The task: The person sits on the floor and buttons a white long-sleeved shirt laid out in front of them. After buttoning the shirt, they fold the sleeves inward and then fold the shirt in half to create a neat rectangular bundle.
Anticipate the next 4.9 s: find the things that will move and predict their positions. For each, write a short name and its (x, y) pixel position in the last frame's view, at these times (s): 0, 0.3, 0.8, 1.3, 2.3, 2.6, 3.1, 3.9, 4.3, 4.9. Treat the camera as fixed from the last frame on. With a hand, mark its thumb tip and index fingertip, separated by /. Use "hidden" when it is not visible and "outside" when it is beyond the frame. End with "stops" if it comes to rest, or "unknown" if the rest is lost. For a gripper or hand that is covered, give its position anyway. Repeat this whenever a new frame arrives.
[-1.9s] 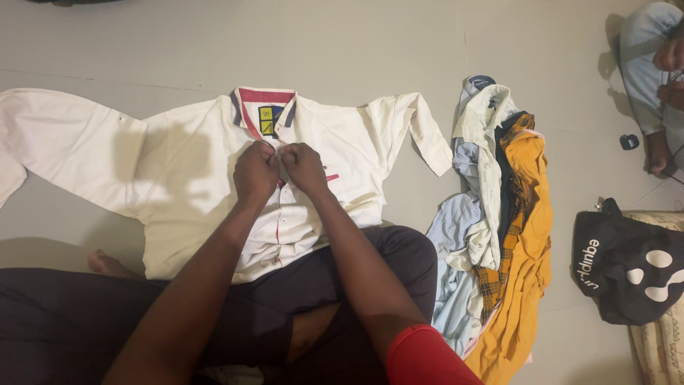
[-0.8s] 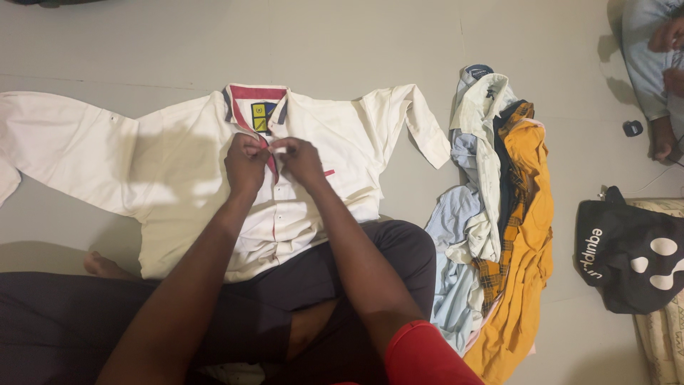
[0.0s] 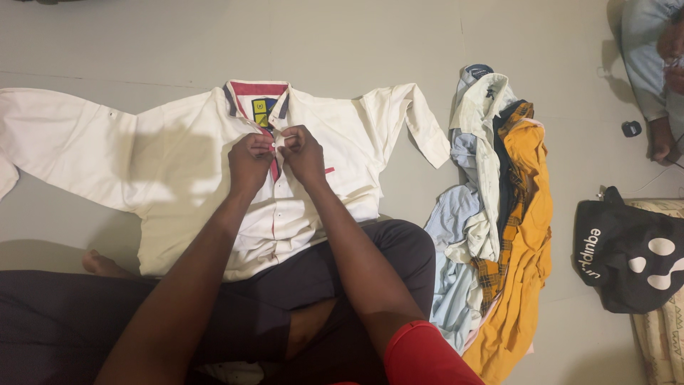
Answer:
right hand: (279, 149)/(285, 135) (277, 150)/(282, 137) (279, 147)/(286, 136) (278, 149)/(287, 139) (280, 146)/(285, 140) (282, 144)/(287, 140) (279, 150)/(284, 141) (276, 151)/(277, 144) (277, 151)/(278, 144) (273, 167)/(281, 166)

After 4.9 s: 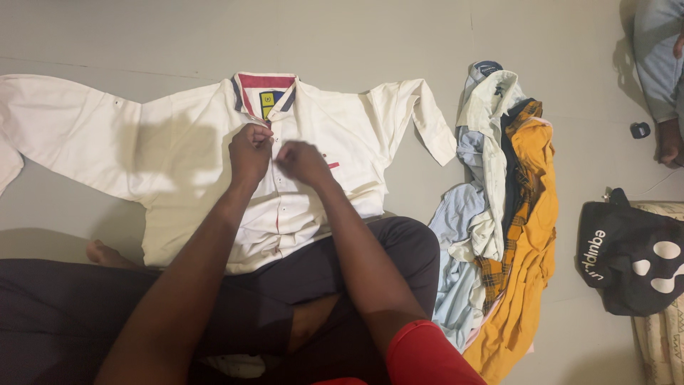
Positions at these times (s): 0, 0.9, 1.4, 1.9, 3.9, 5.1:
white long-sleeved shirt: (266, 176) (261, 177) (228, 167) (181, 160) (169, 239) (260, 149)
left hand: (271, 138)/(268, 133) (275, 149)/(270, 138) (221, 137)/(196, 113) (166, 104)/(134, 82) (13, 85)/outside (182, 163)/(165, 126)
right hand: (277, 161)/(284, 160) (284, 146)/(287, 138) (384, 116)/(406, 98) (292, 228)/(295, 207) (299, 296)/(277, 281) (364, 159)/(377, 143)

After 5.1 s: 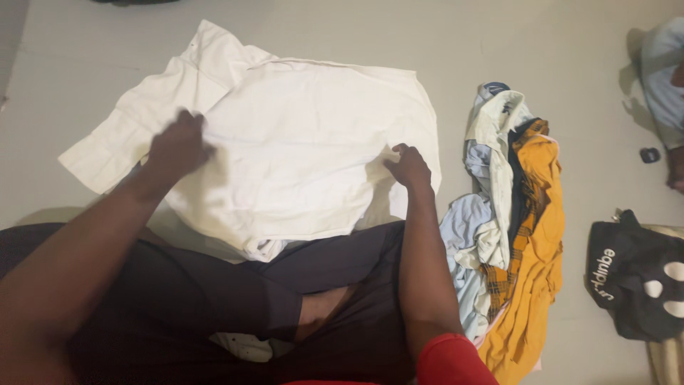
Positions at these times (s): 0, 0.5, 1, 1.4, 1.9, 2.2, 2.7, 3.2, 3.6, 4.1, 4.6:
white long-sleeved shirt: (286, 150) (286, 149) (288, 144) (272, 139) (273, 132) (276, 131) (279, 131) (282, 131) (285, 141) (284, 133) (273, 125)
left hand: (215, 158)/(204, 124) (149, 100)/(139, 86) (238, 71)/(227, 36) (194, 132)/(164, 93) (220, 136)/(193, 102) (159, 128)/(97, 123) (169, 143)/(161, 133) (205, 169)/(200, 154) (180, 188)/(154, 172) (241, 126)/(226, 95) (246, 113)/(229, 89)
right hand: (381, 165)/(394, 151) (359, 153)/(370, 143) (360, 152)/(371, 143) (355, 161)/(367, 137) (403, 146)/(410, 143) (420, 175)/(432, 181) (425, 165)/(427, 157) (422, 182)/(425, 172) (442, 186)/(452, 183) (382, 134)/(397, 114) (336, 120)/(348, 97)

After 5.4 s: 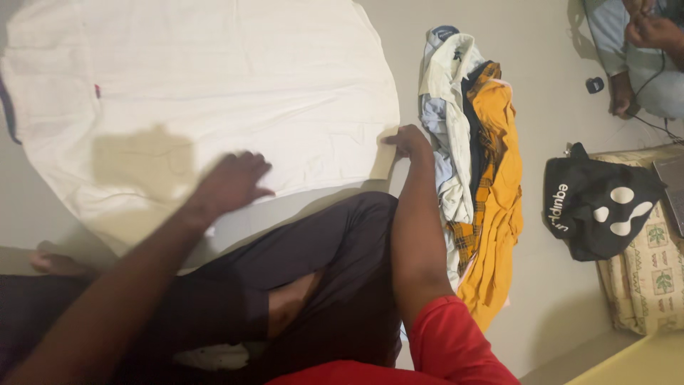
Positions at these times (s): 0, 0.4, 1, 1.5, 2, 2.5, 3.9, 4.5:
white long-sleeved shirt: (208, 96) (217, 89) (217, 93) (217, 90) (221, 88) (223, 86) (214, 99) (206, 86)
left hand: (266, 189)/(260, 166) (265, 184)/(258, 186) (248, 155)/(243, 130) (248, 158)/(237, 122) (278, 194)/(275, 183) (273, 191)/(276, 191) (79, 158)/(45, 154) (95, 151)/(86, 157)
right hand: (384, 139)/(391, 139) (397, 137)/(402, 138) (393, 132)/(402, 135) (400, 130)/(405, 132) (396, 134)/(397, 132) (395, 142)/(394, 132) (297, 157)/(301, 139) (273, 175)/(268, 155)

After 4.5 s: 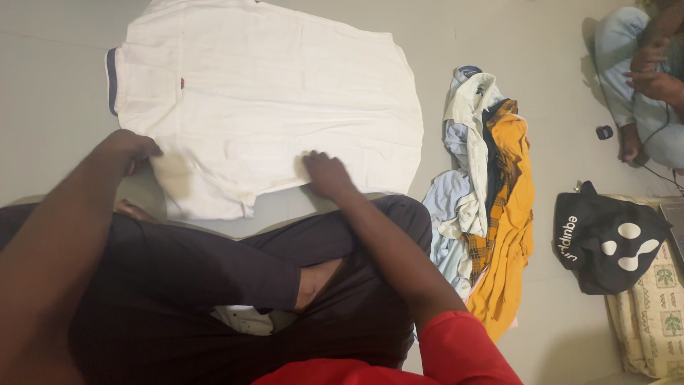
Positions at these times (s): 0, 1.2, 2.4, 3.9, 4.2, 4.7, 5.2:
white long-sleeved shirt: (265, 103) (276, 90) (271, 106) (273, 108) (275, 110) (272, 102) (252, 95)
left hand: (163, 149)/(153, 153) (203, 166)/(209, 160) (179, 132)/(151, 118) (148, 156)/(158, 150) (149, 170)/(170, 160) (137, 137)/(148, 130) (134, 128)/(141, 117)
right hand: (311, 181)/(309, 164) (353, 138)/(353, 133) (319, 188)/(317, 164) (405, 185)/(399, 179) (405, 189)/(400, 182) (416, 151)/(418, 145) (402, 101)/(404, 92)

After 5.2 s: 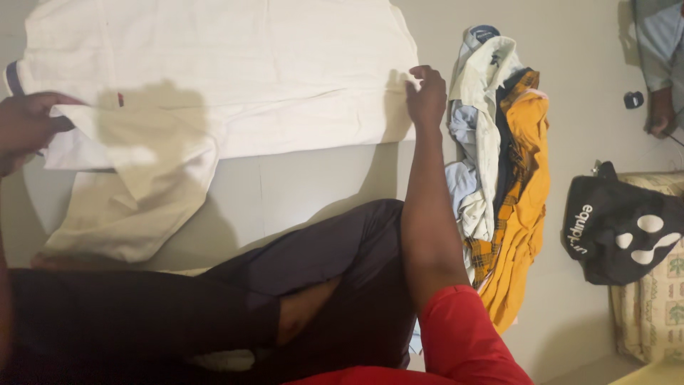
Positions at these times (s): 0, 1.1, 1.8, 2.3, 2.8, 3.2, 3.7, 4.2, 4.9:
white long-sleeved shirt: (219, 81) (243, 69) (238, 80) (234, 81) (241, 82) (235, 75) (236, 78) (244, 76) (235, 79)
left hand: (79, 125)/(88, 110) (119, 98)/(101, 94) unknown
right hand: (406, 85)/(410, 73) (334, 28)/(329, 19) (410, 123)/(420, 119) (410, 122)/(417, 121) (330, 105)/(331, 87) (304, 129)/(311, 91) (395, 121)/(411, 94) (301, 125)/(309, 95) (394, 122)/(406, 97)

